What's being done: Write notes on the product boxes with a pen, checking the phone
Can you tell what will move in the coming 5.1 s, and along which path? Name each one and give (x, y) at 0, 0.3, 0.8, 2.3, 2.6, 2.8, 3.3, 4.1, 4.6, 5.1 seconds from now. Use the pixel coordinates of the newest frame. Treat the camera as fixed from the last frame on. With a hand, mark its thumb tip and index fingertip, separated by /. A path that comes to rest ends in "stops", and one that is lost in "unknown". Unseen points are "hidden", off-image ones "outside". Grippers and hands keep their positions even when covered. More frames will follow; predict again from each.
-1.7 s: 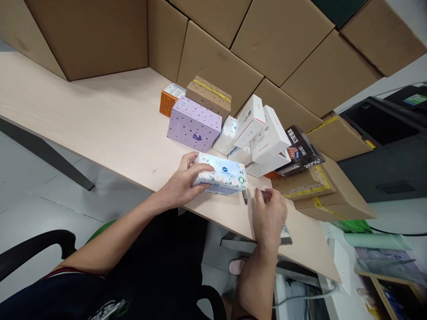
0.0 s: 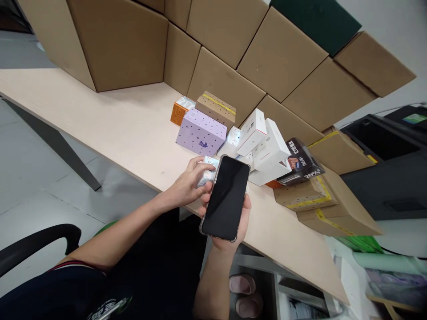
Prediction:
blue and white tissue pack: (210, 171) (210, 171) (211, 170) (222, 178) (222, 179) (187, 166) (141, 102) (160, 101) stops
smartphone: (225, 198) (227, 197) (227, 201) (285, 225) (281, 221) (274, 220) (272, 218) (278, 225) stops
left hand: (207, 185)/(214, 170) (206, 186)/(214, 169) (207, 187)/(214, 170) (211, 188)/(214, 166) (207, 191)/(213, 167) (173, 180)/(174, 159) (155, 114)/(131, 106) (204, 175)/(209, 174) (189, 147)/(186, 123) (186, 123)/(192, 107)
right hand: (244, 190)/(217, 180) (246, 189)/(216, 180) (247, 193)/(219, 181) (304, 226)/(282, 206) (277, 220)/(288, 214) (270, 219)/(279, 213) (269, 215)/(278, 214) (243, 135)/(263, 124) (248, 141)/(266, 128) (229, 148)/(230, 135)

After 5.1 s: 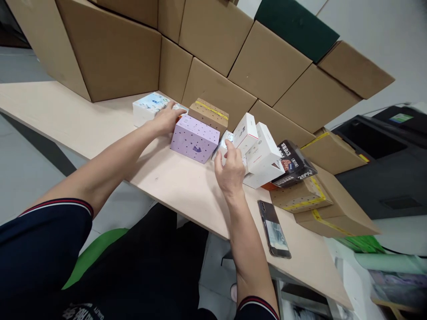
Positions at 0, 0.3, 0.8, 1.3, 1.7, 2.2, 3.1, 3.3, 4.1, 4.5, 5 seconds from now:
small orange and green box: (179, 111) (180, 111) (161, 123) (192, 171) (207, 174) (206, 168) (211, 173) (203, 167) (210, 168) (203, 167) (206, 170)
left hand: (180, 129)/(186, 114) (184, 125)/(186, 116) (158, 127)/(162, 112) (183, 170)/(185, 156) (198, 171)/(194, 157) (194, 173)/(189, 163) (204, 181)/(193, 174) (202, 181)/(195, 169) (200, 179)/(199, 161) (206, 187)/(194, 158) (200, 181)/(194, 154)
right hand: (221, 152)/(223, 140) (212, 156)/(213, 143) (196, 167)/(198, 150) (207, 168)/(200, 166) (216, 174)/(215, 165) (218, 171)/(214, 164) (222, 172)/(224, 166) (216, 177)/(220, 163) (218, 176)/(215, 162) (215, 176)/(211, 165) (218, 174)/(214, 162)

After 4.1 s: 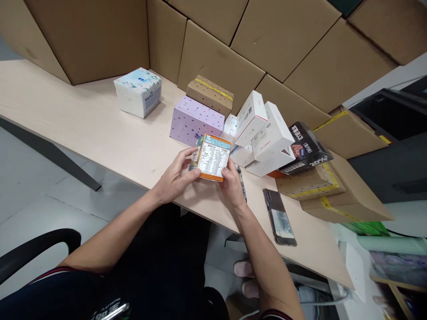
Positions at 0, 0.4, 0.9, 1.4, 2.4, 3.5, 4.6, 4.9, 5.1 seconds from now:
small orange and green box: (211, 158) (203, 158) (207, 161) (204, 163) (207, 162) stops
black pen: (242, 184) (242, 184) (242, 184) (240, 181) (260, 164) (239, 186) (254, 178) (230, 180) (229, 182)
left hand: (200, 170)/(198, 150) (207, 179)/(193, 147) (200, 173)/(193, 143) (200, 173)/(188, 142) (205, 173)/(198, 144) stops
right hand: (221, 166)/(217, 150) (217, 167)/(212, 154) (220, 165)/(216, 151) (238, 174)/(241, 176) (265, 163)/(259, 160) (213, 174)/(215, 175) (242, 164)/(241, 161) (238, 177)/(228, 171) (234, 178)/(225, 172)

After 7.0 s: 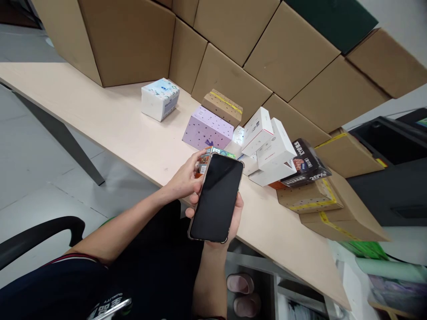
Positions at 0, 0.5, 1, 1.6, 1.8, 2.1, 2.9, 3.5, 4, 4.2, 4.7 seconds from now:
smartphone: (217, 198) (218, 194) (217, 192) (272, 212) (277, 213) (272, 218) (278, 229) stops
small orange and green box: (212, 156) (209, 157) (205, 160) (215, 167) (215, 169) (181, 154) (177, 104) stops
purple dotted box: (208, 130) (208, 130) (208, 130) (208, 130) (208, 130) (208, 130) (208, 130) (209, 132) (211, 145) (211, 159) (210, 159)
left hand: (213, 174)/(210, 150) (211, 179)/(209, 151) (212, 179)/(209, 150) (212, 176)/(209, 150) (210, 179)/(207, 151) (177, 167)/(166, 132) (178, 124)/(174, 93) (195, 136)/(201, 105) (195, 148)/(195, 119) (194, 146)/(189, 126) (192, 149)/(184, 141)
right hand: (236, 189)/(206, 180) (238, 187)/(206, 178) (235, 184)/(209, 174) (283, 210)/(267, 194) (272, 215)/(281, 209) (266, 218)/(281, 215) (250, 209)/(257, 199) (245, 202)/(244, 195) (245, 202)/(243, 194) (227, 194)/(236, 181) (226, 182)/(236, 173)

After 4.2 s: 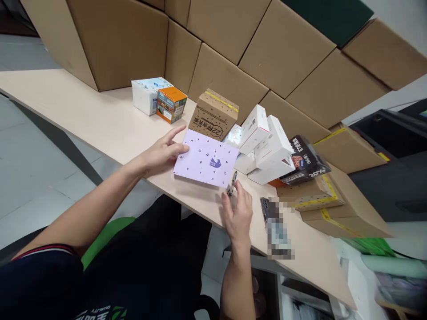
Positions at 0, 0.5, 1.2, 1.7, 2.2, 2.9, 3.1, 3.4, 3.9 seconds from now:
black pen: (232, 185) (232, 185) (232, 185) (232, 185) (230, 186) (257, 168) (253, 164) (245, 170) (250, 173)
purple dotted box: (206, 159) (206, 158) (213, 156) (207, 151) (207, 149) (207, 146) (207, 146) (206, 146) (200, 143)
left hand: (189, 147)/(184, 127) (187, 150)/(179, 142) (189, 166)/(187, 150) (191, 164)/(189, 142) (196, 162)/(189, 143) (197, 161)/(189, 143) (197, 161)/(189, 143) (197, 162)/(188, 143) (195, 163)/(179, 138)
right hand: (224, 194)/(233, 181) (223, 182)/(233, 172) (213, 177)/(229, 158) (229, 179)/(230, 172) (231, 178)/(225, 175) (263, 159)/(256, 164) (256, 156)/(246, 148) (230, 162)/(231, 158) (242, 161)/(237, 159)

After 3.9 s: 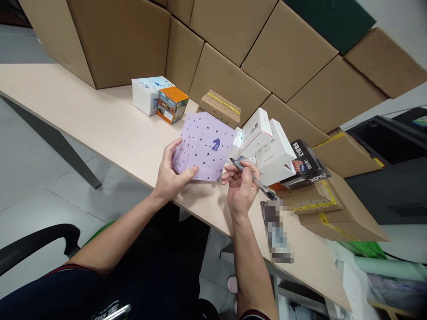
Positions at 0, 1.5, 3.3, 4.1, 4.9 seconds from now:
smartphone: (277, 232) (277, 232) (277, 232) (277, 232) (270, 225)
black pen: (255, 180) (239, 181) (241, 184) (230, 196) (232, 197)
purple dotted box: (204, 148) (208, 146) hidden (217, 155) (217, 155)
left hand: (198, 167)/(181, 140) (201, 163)/(195, 142) unknown
right hand: (247, 166)/(241, 164) (227, 167)/(233, 160) (229, 165)/(225, 169) (241, 195)/(237, 185) (265, 223)/(281, 217)

